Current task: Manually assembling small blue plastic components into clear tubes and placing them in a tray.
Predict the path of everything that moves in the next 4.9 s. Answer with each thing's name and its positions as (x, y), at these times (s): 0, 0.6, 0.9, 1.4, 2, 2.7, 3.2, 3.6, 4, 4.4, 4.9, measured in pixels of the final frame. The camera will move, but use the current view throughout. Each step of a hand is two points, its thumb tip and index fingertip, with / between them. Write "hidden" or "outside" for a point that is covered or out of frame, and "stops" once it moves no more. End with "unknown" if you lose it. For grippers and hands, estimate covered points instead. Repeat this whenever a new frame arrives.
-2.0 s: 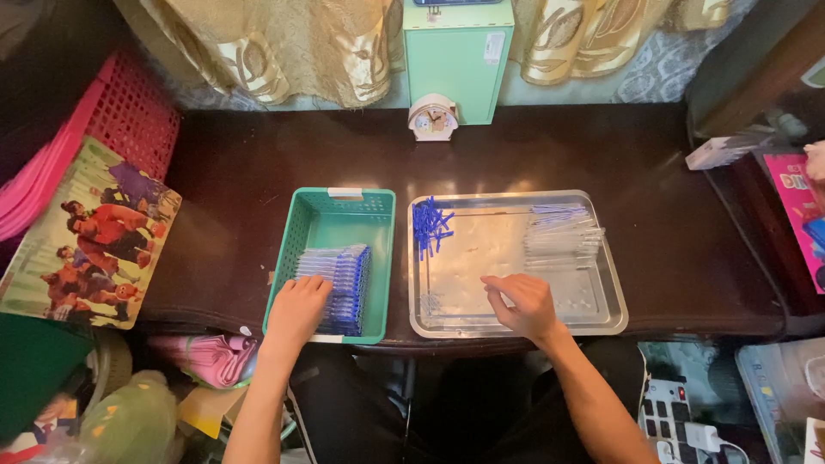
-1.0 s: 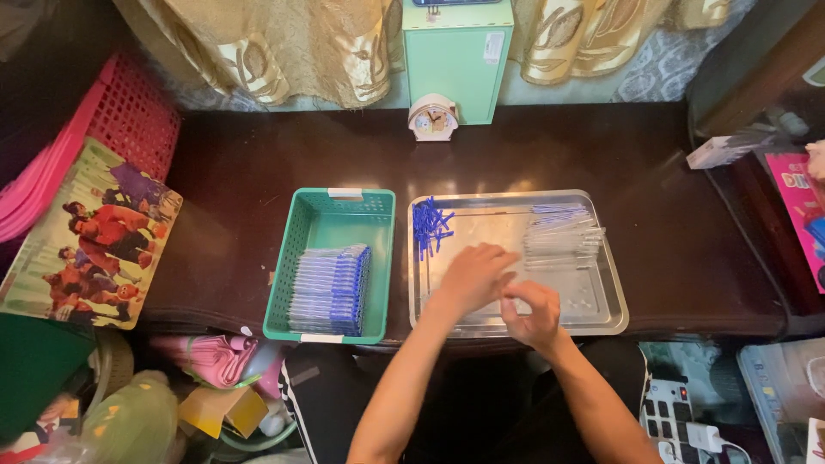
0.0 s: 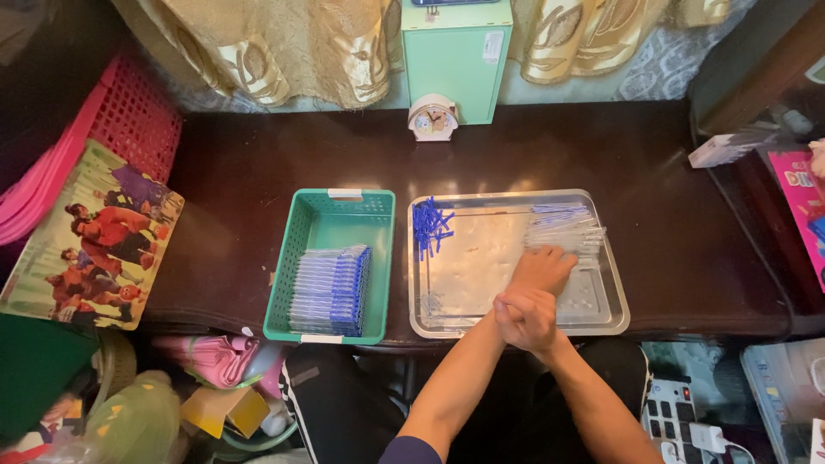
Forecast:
clear plastic pen tube: hidden hidden (551, 266) (468, 258) (444, 290) stops
left hand: (571, 266)/(565, 267) (567, 268)/(562, 270) (558, 268)/(551, 262) (472, 265)/(480, 242) (446, 286)/(452, 271) (444, 284)/(451, 273) stops
right hand: (498, 300)/(499, 295) (494, 300)/(495, 298) (506, 304)/(506, 303) (474, 294)/(472, 293) (447, 324)/(448, 312) (443, 326)/(445, 312) (436, 320)/(440, 315) (438, 317)/(449, 312) (439, 314)/(448, 313) (438, 317)/(448, 315) (447, 319)/(452, 313)

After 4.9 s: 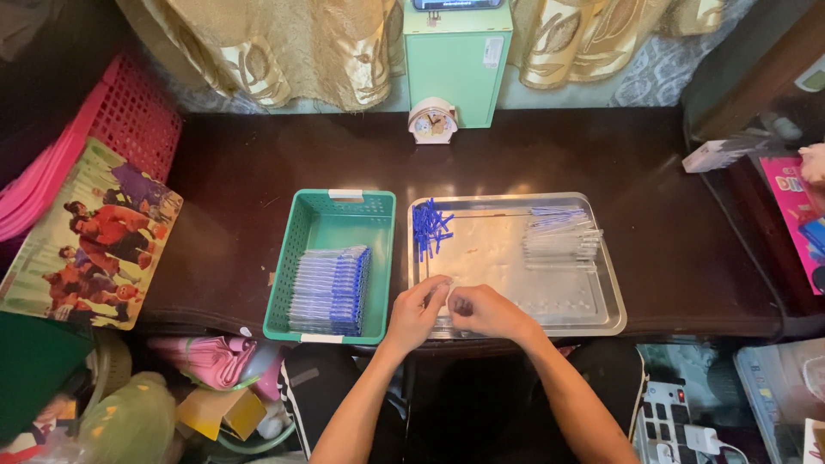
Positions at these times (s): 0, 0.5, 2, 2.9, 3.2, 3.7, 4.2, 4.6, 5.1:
thin pen ink refill: hidden hidden hidden hidden hidden (547, 205) (534, 228) (498, 258) (481, 275)
right hand: (447, 320)/(453, 315) (460, 284)/(455, 282) (530, 222)/(524, 213) (556, 215)/(553, 214) (553, 214)/(552, 214) (551, 207)/(549, 205) (512, 230)/(509, 226) (500, 265)/(495, 257) (473, 286)/(469, 283)

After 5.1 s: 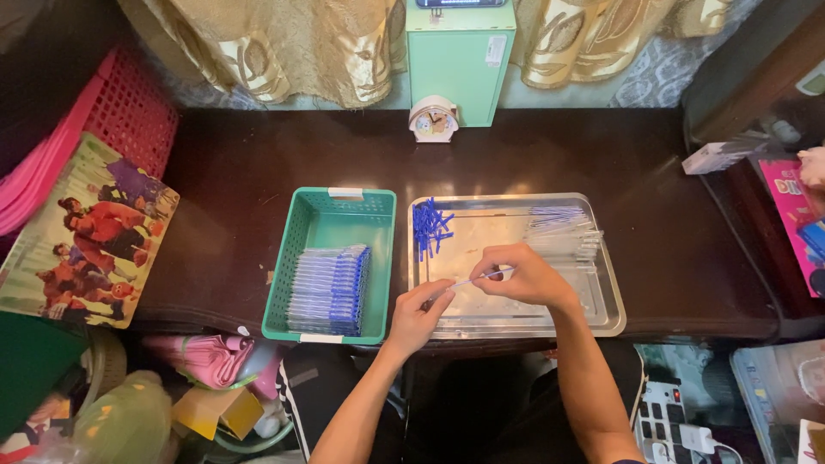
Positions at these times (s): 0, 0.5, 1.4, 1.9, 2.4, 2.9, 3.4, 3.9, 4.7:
small blue plastic pen part: hidden hidden hidden hidden (447, 236) (445, 237) (445, 233) (449, 249) (460, 280)
right hand: (476, 286)/(471, 284) (474, 286)/(463, 275) (471, 280)/(462, 271) (468, 262)/(460, 255) (455, 250)/(451, 237) (449, 242)/(447, 234) (447, 240)/(449, 236) (455, 253)/(451, 252) (468, 276)/(457, 282)

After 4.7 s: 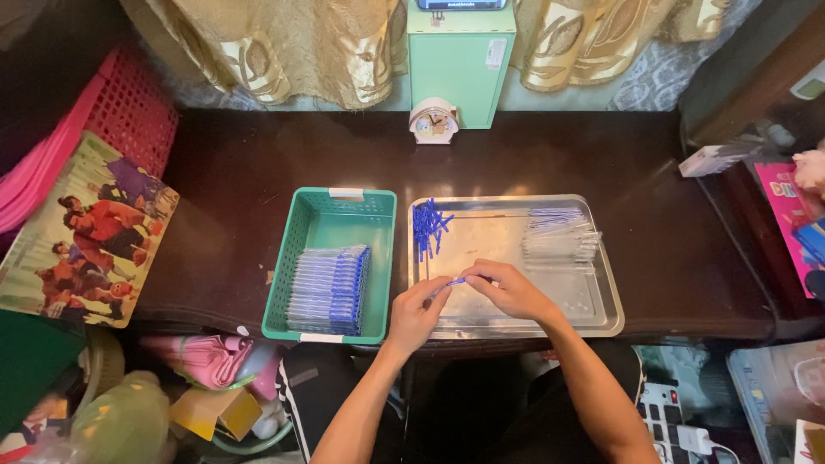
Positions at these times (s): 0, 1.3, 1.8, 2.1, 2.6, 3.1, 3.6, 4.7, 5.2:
clear plastic pen tube: (438, 291) (442, 295) (445, 297) (444, 298) (445, 298) (443, 303) (435, 315) (308, 290) (322, 292)
small blue plastic pen part: (459, 280) (460, 286) (459, 292) (455, 294) (454, 294) (452, 297) (453, 306) (339, 292) (345, 292)
left hand: (450, 288)/(454, 279) (453, 293)/(455, 286) (458, 299)/(455, 290) (458, 301)/(452, 291) (460, 303)/(453, 290) (459, 303)/(452, 290) (443, 320)/(444, 304) (299, 301)/(311, 291) (315, 301)/(328, 292)
right hand: (467, 276)/(457, 282) (473, 280)/(463, 283) (467, 289)/(458, 291) (463, 294)/(453, 295) (465, 296)/(451, 293) (464, 294)/(456, 291) (465, 303)/(463, 304) (464, 307)/(459, 297) (466, 301)/(462, 293)

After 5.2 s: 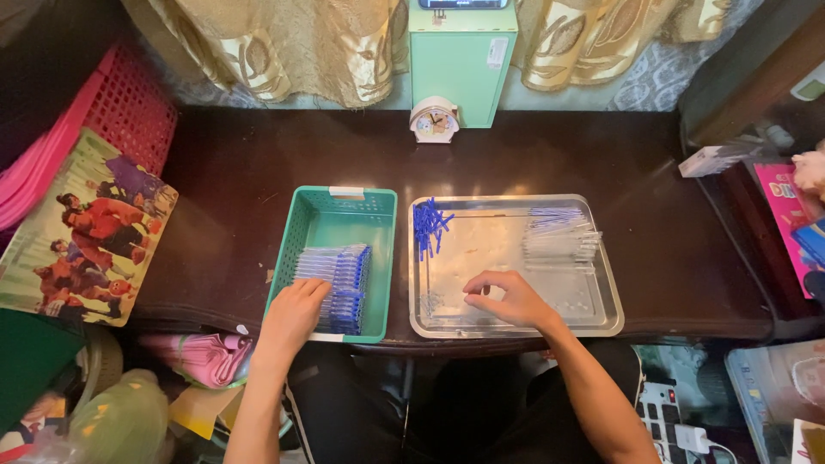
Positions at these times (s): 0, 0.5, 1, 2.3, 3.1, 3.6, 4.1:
left hand: (315, 300)/(328, 291) (307, 301)/(322, 295) (306, 298)/(320, 296) (307, 299)/(322, 293) (330, 295)/(345, 289) (514, 296)/(519, 278) (546, 277)/(541, 270)
right hand: (467, 301)/(463, 293) (467, 296)/(465, 292) (469, 296)/(465, 290) (472, 292)/(469, 287) (476, 290)/(473, 286) (519, 258)/(520, 276) (532, 254)/(532, 277)

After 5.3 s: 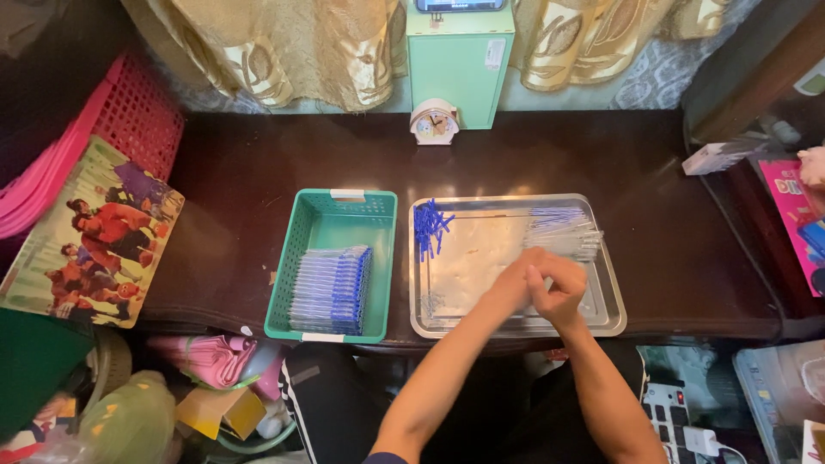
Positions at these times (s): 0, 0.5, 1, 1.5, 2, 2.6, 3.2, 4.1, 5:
clear plastic pen tube: hidden (463, 272) (449, 294) stops
left hand: (553, 272)/(551, 274) (473, 273)/(478, 259) (455, 298)/(459, 288) (455, 298)/(456, 287) (451, 294)/(452, 282) (445, 288)/(445, 277) (447, 290)/(449, 279) (450, 292)/(451, 281) (453, 294)/(452, 286)
right hand: (523, 265)/(526, 288) (467, 316)/(471, 310) (455, 330)/(463, 316) (456, 328)/(461, 316) (453, 327)/(458, 316) (439, 324)/(446, 309) (440, 314)/(448, 307) (443, 307)/(448, 307) (463, 280)/(461, 275)

